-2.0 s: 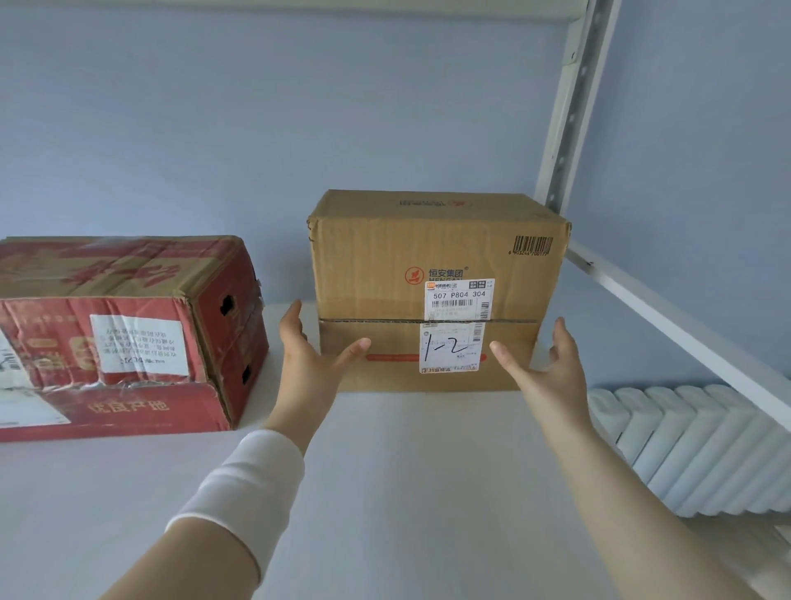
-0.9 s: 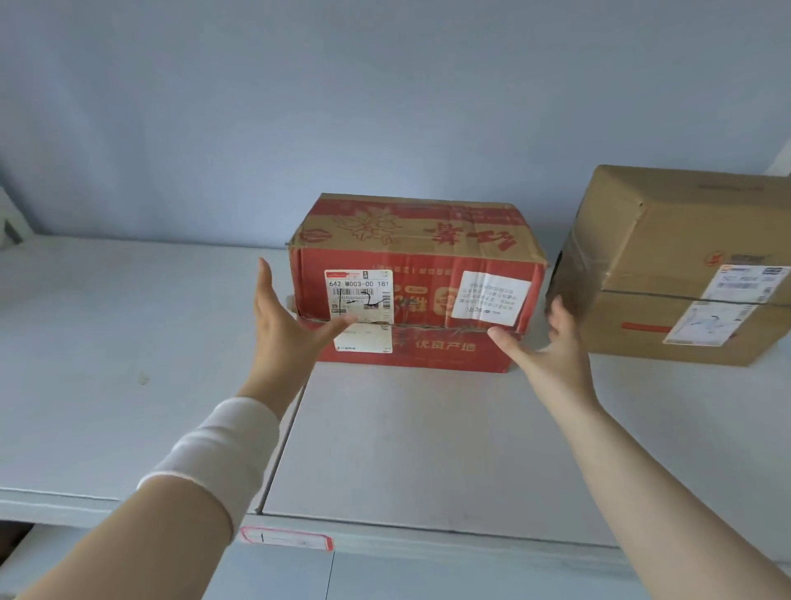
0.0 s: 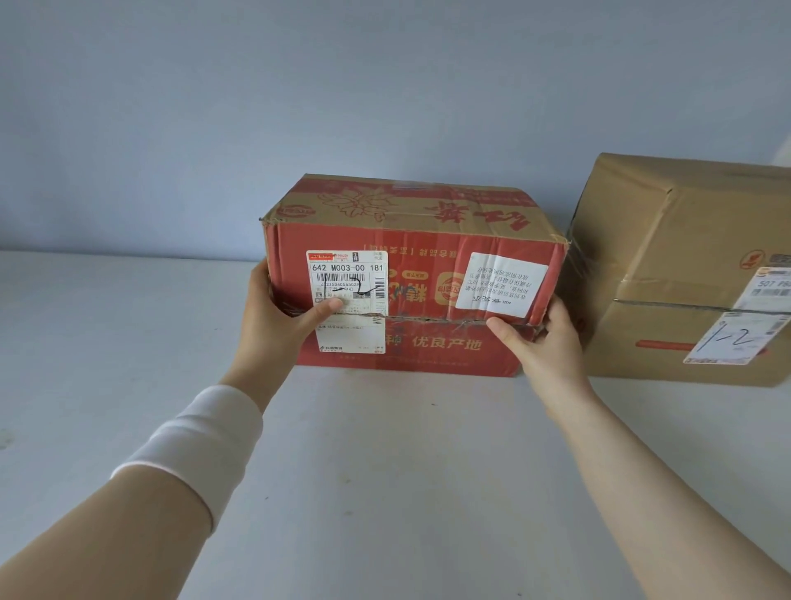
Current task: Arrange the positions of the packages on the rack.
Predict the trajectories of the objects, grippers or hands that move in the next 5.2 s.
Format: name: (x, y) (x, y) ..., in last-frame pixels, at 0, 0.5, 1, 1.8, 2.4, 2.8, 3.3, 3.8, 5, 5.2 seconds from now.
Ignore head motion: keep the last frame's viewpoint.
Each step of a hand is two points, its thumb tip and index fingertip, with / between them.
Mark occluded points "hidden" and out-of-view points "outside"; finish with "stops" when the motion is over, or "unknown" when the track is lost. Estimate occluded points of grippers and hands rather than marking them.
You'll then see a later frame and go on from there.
red printed cardboard box: (414, 280) (424, 310) stops
left hand: (344, 300)/(297, 260) (332, 343)/(234, 291) unknown
right hand: (485, 320)/(517, 288) (488, 366)/(559, 311) outside/(785, 434) unknown

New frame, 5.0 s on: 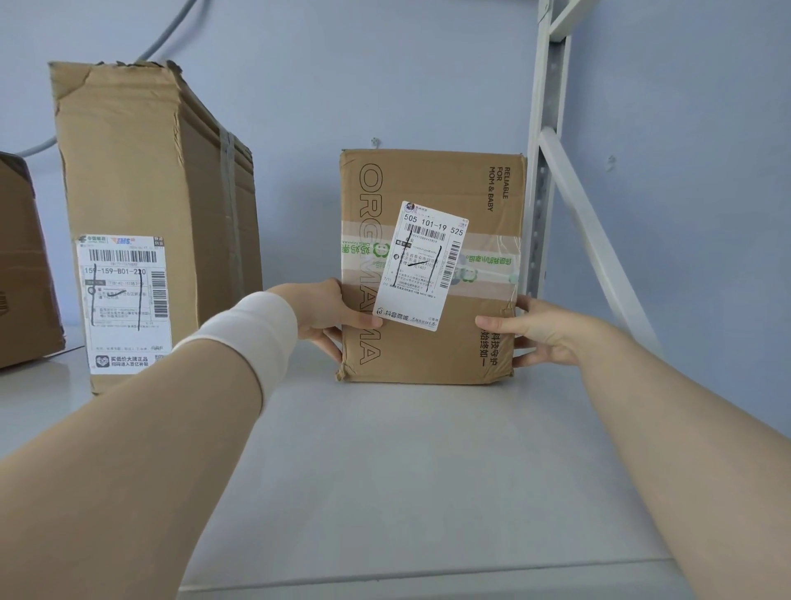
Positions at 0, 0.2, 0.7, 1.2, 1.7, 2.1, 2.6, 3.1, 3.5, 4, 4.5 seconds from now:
brown box with green-and-white tape: (430, 267) (432, 266) (451, 267) stops
tall plain brown box with torn top: (154, 225) (154, 225) (154, 225) (154, 225) (154, 225) (182, 237) (200, 236) stops
left hand: (380, 328)/(366, 303) (385, 326)/(368, 305) (365, 302)/(310, 267) (217, 186)/(203, 144) (99, 248)/(39, 194) (143, 308)/(152, 280) (168, 301)/(168, 280) (170, 303)/(175, 277) (149, 280)/(129, 245) outside outside
right hand: (473, 328)/(484, 306) (468, 327)/(480, 312) (458, 286)/(506, 268) (306, 195)/(401, 154) (155, 296)/(266, 258) (160, 331)/(199, 299) (181, 324)/(211, 299) (179, 324)/(214, 299) (179, 295)/(274, 271) outside/(79, 142) outside

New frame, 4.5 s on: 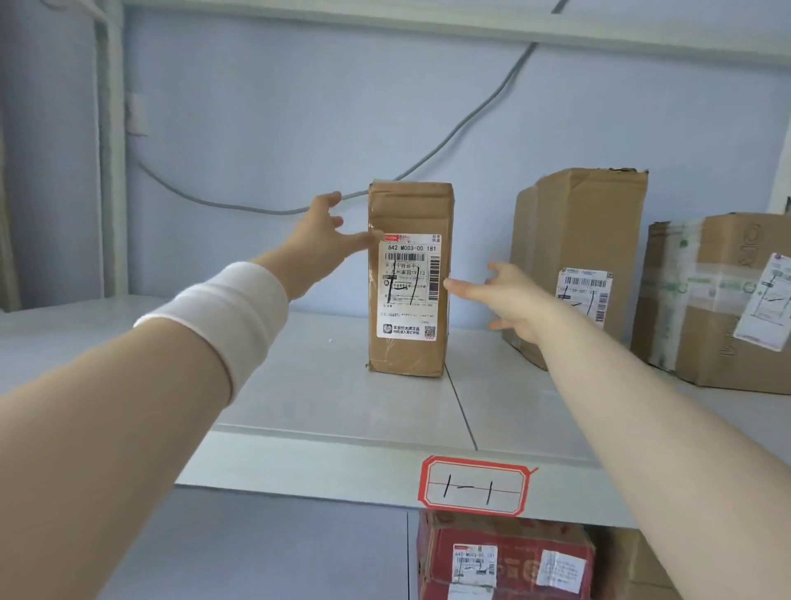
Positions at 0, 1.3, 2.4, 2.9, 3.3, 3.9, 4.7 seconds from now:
left hand: (384, 232)/(340, 194) (399, 315)/(386, 296) (399, 320)/(387, 297) (398, 320)/(389, 298) (401, 318)/(392, 298) (404, 313)/(395, 300) (390, 314)/(355, 288)
right hand: (442, 278)/(487, 259) (413, 321)/(432, 287) (419, 326)/(438, 290) (419, 324)/(437, 288) (418, 322)/(439, 288) (419, 321)/(444, 288) (423, 305)/(459, 288)

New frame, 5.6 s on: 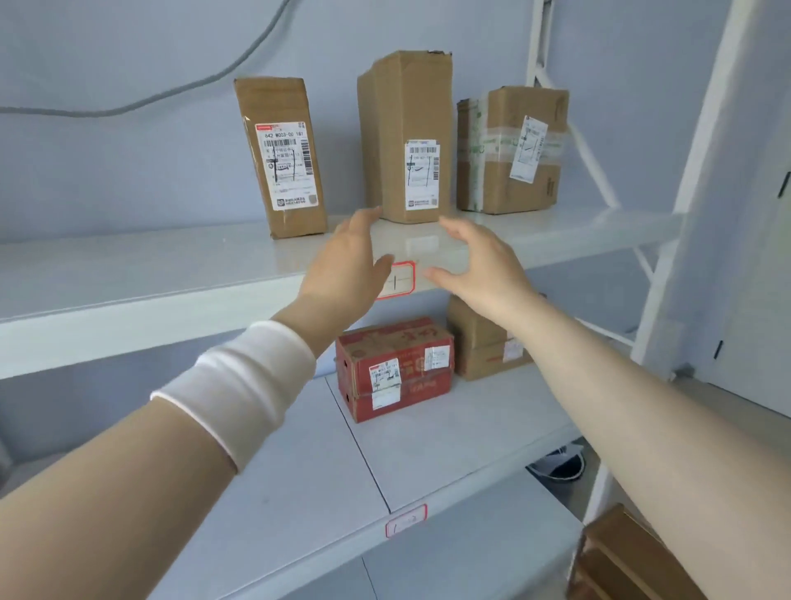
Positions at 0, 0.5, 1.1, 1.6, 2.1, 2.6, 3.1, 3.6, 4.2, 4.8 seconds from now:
left hand: (389, 251)/(376, 204) (664, 504)/(646, 447) outside unknown
right hand: (420, 267)/(439, 212) (760, 548)/(768, 481) outside unknown

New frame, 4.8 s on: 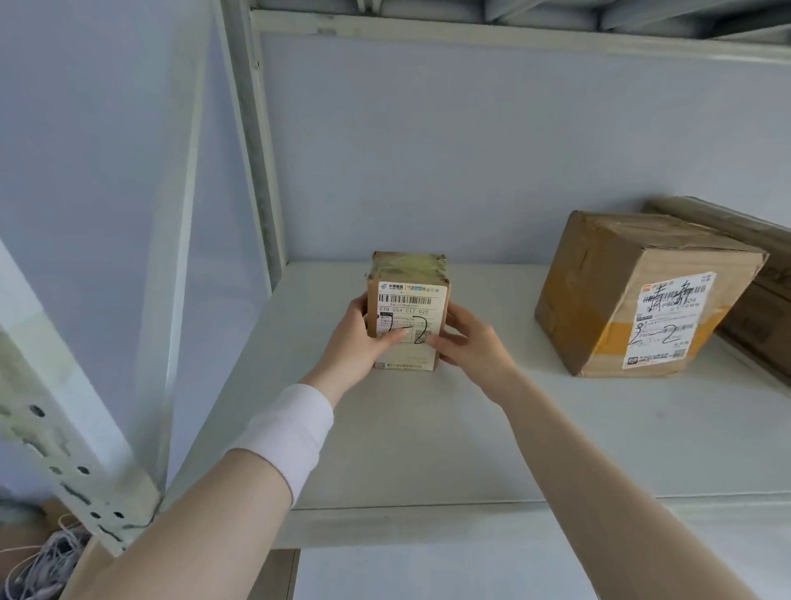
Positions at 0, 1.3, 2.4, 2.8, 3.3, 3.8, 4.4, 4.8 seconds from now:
brown box with orange tape: (645, 293) (645, 293) (645, 293) (645, 293) (640, 294) (613, 275) (610, 274) (624, 278)
left hand: (407, 329)/(381, 295) (397, 333)/(360, 296) (405, 345)/(347, 313) (550, 383)/(491, 338) (608, 344)/(551, 302) (576, 325)/(542, 292) (572, 325)/(537, 293) (575, 324)/(530, 290)
right hand: (425, 339)/(437, 300) (421, 339)/(442, 304) (501, 369)/(517, 320) (649, 406)/(643, 368) (663, 347)/(673, 316) (631, 326)/(632, 302) (628, 323)/(633, 298) (651, 333)/(669, 299)

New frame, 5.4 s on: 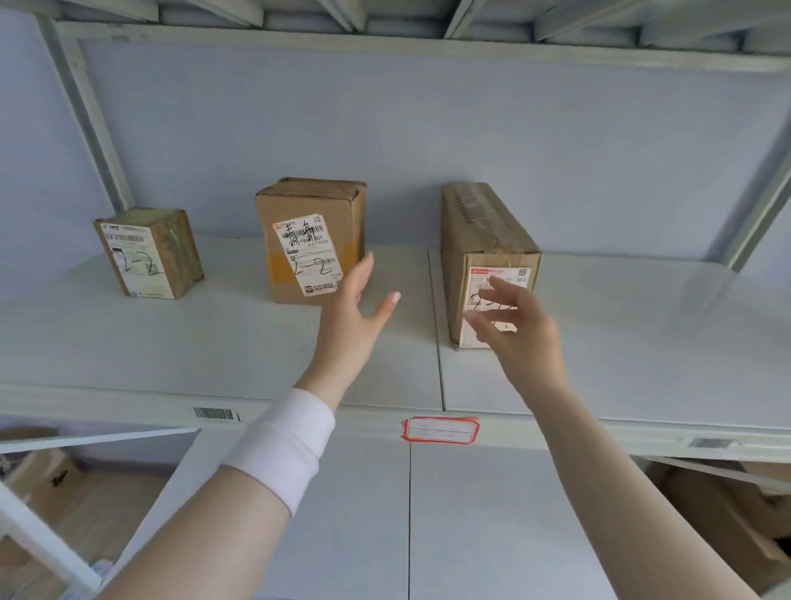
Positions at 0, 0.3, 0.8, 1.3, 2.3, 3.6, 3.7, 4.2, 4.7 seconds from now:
brown box with orange tape: (313, 241) (313, 241) (313, 241) (313, 241) (313, 241) (313, 247) (312, 251) (306, 261) (276, 257)
left hand: (395, 296)/(373, 254) (471, 310)/(441, 272) (478, 300)/(458, 267) (475, 299)/(454, 266) (437, 327)/(406, 290) (282, 282)/(274, 266) (280, 287)/(272, 270) (277, 299)/(260, 275) (102, 268)/(82, 257)
right hand: (466, 310)/(489, 277) (508, 312)/(539, 284) (499, 308)/(506, 281) (500, 309)/(508, 280) (507, 319)/(541, 293) (331, 290)/(352, 278) (330, 296)/(352, 283) (326, 308)/(367, 291) (158, 295)/(196, 271)

